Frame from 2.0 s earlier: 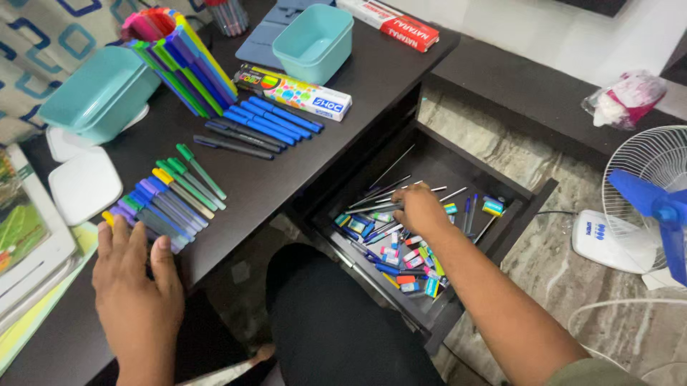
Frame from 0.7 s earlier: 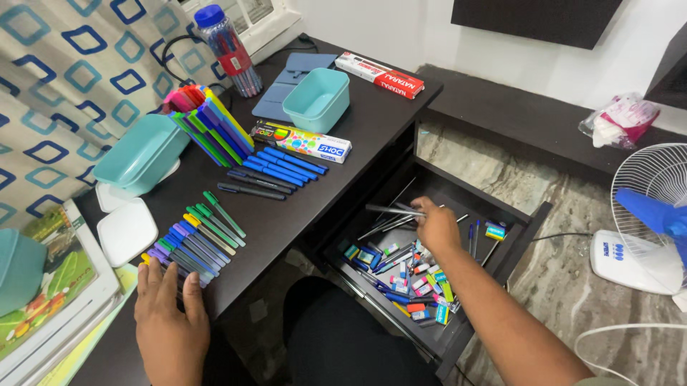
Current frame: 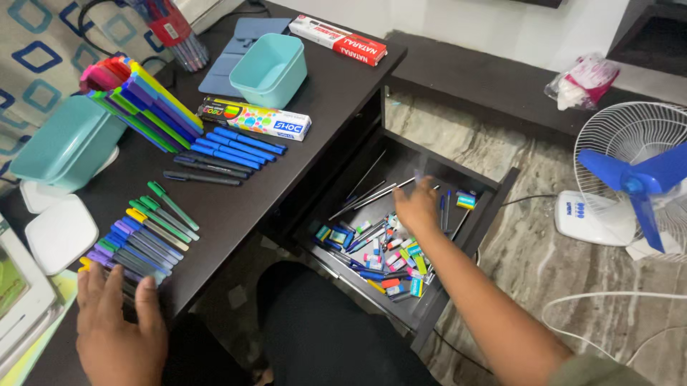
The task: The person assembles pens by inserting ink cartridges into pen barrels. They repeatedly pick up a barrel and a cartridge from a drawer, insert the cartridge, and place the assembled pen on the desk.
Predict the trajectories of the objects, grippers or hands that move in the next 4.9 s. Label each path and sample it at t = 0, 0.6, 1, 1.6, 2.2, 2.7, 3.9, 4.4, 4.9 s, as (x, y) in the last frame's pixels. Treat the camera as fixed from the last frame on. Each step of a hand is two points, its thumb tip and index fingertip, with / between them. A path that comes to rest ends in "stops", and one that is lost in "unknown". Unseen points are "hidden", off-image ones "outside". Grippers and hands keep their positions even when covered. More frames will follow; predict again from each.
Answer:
translucent grey-purple pen: (419, 182) (379, 238) (348, 289) (328, 267) (308, 260) (306, 258) (312, 258) stops
left hand: (148, 280)/(119, 274) (367, 300)/(347, 270) (350, 307)/(357, 307) (315, 289)/(334, 285) (302, 287)/(318, 283) (301, 286)/(316, 282) (306, 287)/(321, 282) stops
right hand: (396, 189)/(433, 175) (378, 254)/(375, 239) (350, 283)/(345, 281) (392, 280)/(393, 273) (386, 285)/(374, 271) (385, 281)/(374, 276) (372, 275)/(353, 246) (381, 261)/(393, 214) (373, 225)/(365, 207)

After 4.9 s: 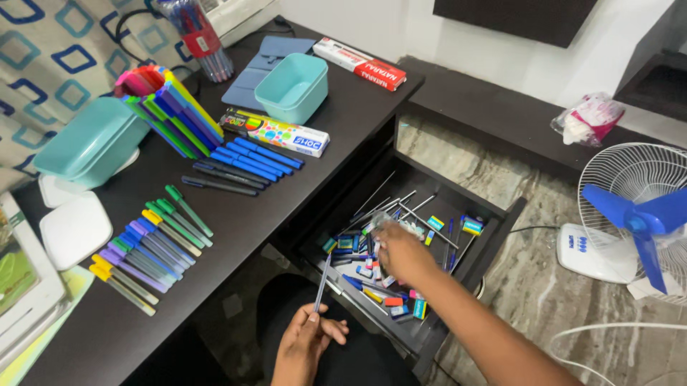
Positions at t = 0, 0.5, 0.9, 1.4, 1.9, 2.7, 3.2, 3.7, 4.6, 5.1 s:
translucent grey-purple pen: (322, 284) (319, 280) (320, 279) (321, 282) (296, 284) (301, 282) stops
clear pen with blue ends: hidden hidden hidden hidden hidden hidden hidden hidden (347, 258) (362, 252)
left hand: (314, 312)/(328, 308) (310, 311)/(324, 307) (311, 308)/(326, 304) (311, 311)/(326, 307) (290, 311)/(305, 301) (293, 312)/(310, 301) stops
right hand: (382, 252)/(374, 232) (387, 240)/(379, 227) (387, 220)/(390, 217) (375, 228)/(375, 223) (390, 213)/(383, 219) (370, 285)/(346, 264) (364, 282)/(348, 272) (366, 268)/(361, 261) (370, 293)/(357, 275) (375, 259)/(374, 247)

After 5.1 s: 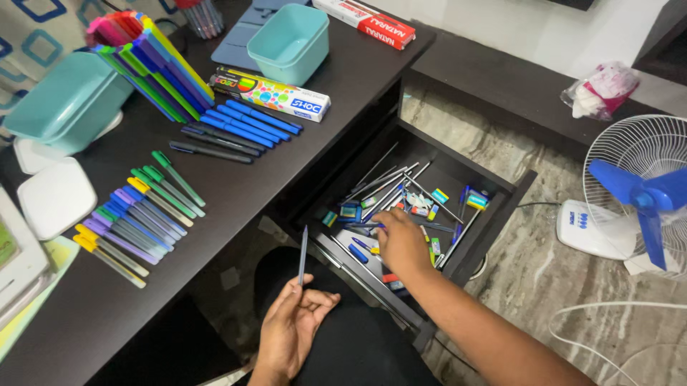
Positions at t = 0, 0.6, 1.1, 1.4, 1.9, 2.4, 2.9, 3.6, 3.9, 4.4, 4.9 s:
translucent grey-purple pen: (303, 257) (314, 255) (294, 256) (132, 249) (104, 275) (115, 269) stops
clear pen with blue ends: (363, 225) (368, 238) (363, 247) (360, 250) (364, 249) (369, 248) (375, 247) (304, 266) (312, 278) (270, 339) outside
dark blue pen cap: hidden hidden hidden hidden hidden hidden (360, 236) (360, 236) (363, 234) (324, 289) (275, 356)
left hand: (293, 286)/(312, 278) (302, 288)/(320, 285) (273, 299)/(276, 292) (122, 307)/(91, 298) (87, 315)/(69, 301) (110, 314)/(78, 288) (263, 332)/(256, 318) (302, 307)/(315, 296) (303, 314)/(317, 301) outside/(247, 371) outside
right hand: (377, 232)/(375, 220) (365, 232)/(365, 217) (357, 253)/(358, 238) (358, 257)/(356, 239) (342, 256)/(341, 239) (337, 245)/(336, 226) (373, 237)/(380, 214) (383, 221)/(381, 209) (365, 243)/(362, 229) (318, 305)/(310, 294) (267, 381)/(258, 365)

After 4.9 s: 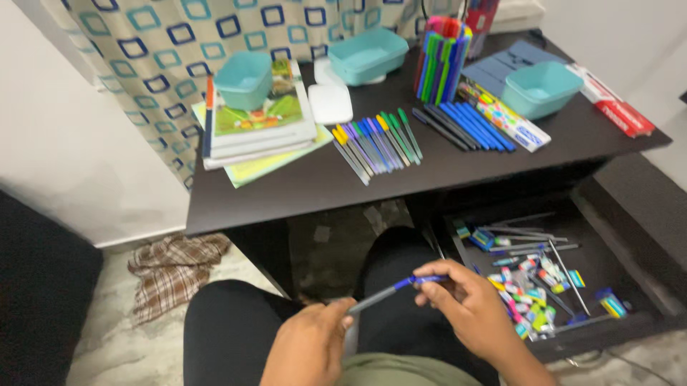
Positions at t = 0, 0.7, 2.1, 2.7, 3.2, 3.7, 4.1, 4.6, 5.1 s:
translucent grey-purple pen: (350, 162) (350, 162) (347, 169) (339, 174) (342, 176) (360, 258) (342, 267) (348, 270) (348, 266)
clear pen with blue ends: (380, 296) (408, 310) (423, 130) stops
dark blue pen cap: (427, 280) (429, 308) (409, 111) stops
bright blue pen cap: hidden hidden hidden hidden hidden hidden (473, 240) (493, 229) (391, 247)
left hand: (346, 320)/(350, 302) (374, 315)/(376, 297) (368, 193)/(367, 167) (360, 199)/(352, 176) (348, 206)/(345, 189) (344, 274)/(350, 257) (331, 280)/(339, 277) stops
right hand: (427, 287)/(420, 276) (431, 311)/(425, 298) (536, 272)/(538, 265) (494, 248)/(498, 238) (485, 251)/(496, 240) (480, 248)/(485, 234) (475, 248)/(481, 231) (483, 229)/(489, 219) (388, 240)/(387, 241)

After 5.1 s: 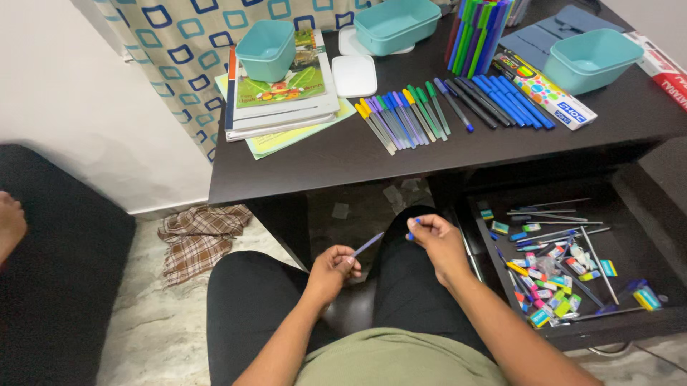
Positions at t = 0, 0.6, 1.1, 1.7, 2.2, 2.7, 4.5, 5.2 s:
translucent grey-purple pen: (366, 246) (374, 244) (373, 242) (374, 246) (376, 249) (372, 256) (355, 149) (355, 149)
bright blue pen cap: (412, 229) (399, 227) (394, 231) (388, 235) (388, 236) (383, 243) (335, 129) (335, 129)
left hand: (352, 260)/(355, 257) (356, 258)/(359, 255) (354, 258)/(357, 255) (355, 259)/(359, 257) (364, 267)/(370, 264) (361, 271)/(367, 269) (350, 151)/(351, 153) (338, 148)/(343, 155)
right hand: (410, 222)/(409, 223) (404, 225)/(403, 219) (399, 226)/(397, 224) (394, 230)/(392, 225) (394, 228)/(390, 225) (389, 234)/(388, 236) unknown

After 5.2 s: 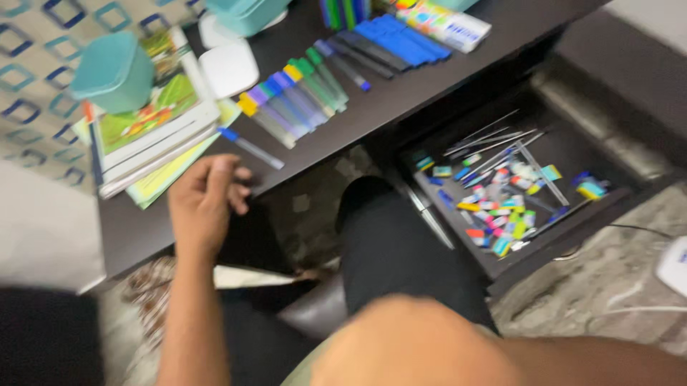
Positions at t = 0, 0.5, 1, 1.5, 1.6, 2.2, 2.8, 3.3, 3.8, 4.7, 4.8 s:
translucent grey pen: (534, 199) (534, 199) (534, 199) (529, 198) (528, 198) (520, 198) (363, 222) (326, 273) (295, 251) stops
blue pen cap: (436, 181) (436, 181) (449, 189) hidden hidden hidden hidden hidden (328, 239) (316, 244) (316, 245)
left hand: (225, 163)/(238, 165) (220, 160)/(237, 158) (222, 161)/(239, 158) (226, 165)/(239, 164) (225, 165)/(238, 165) (222, 176)/(233, 170) (308, 256)/(327, 260) (321, 277)/(324, 281) (286, 255)/(292, 250) (282, 252)/(289, 256) (283, 251)/(290, 257)
right hand: outside (473, 172)/(470, 169) (449, 195)/(446, 186) (529, 190)/(527, 183) (538, 194)/(539, 189) (520, 205)/(524, 198) (374, 201)/(369, 204) (318, 256)/(319, 260) (328, 234)/(319, 217) (326, 241)/(325, 236) (324, 246)/(323, 240)

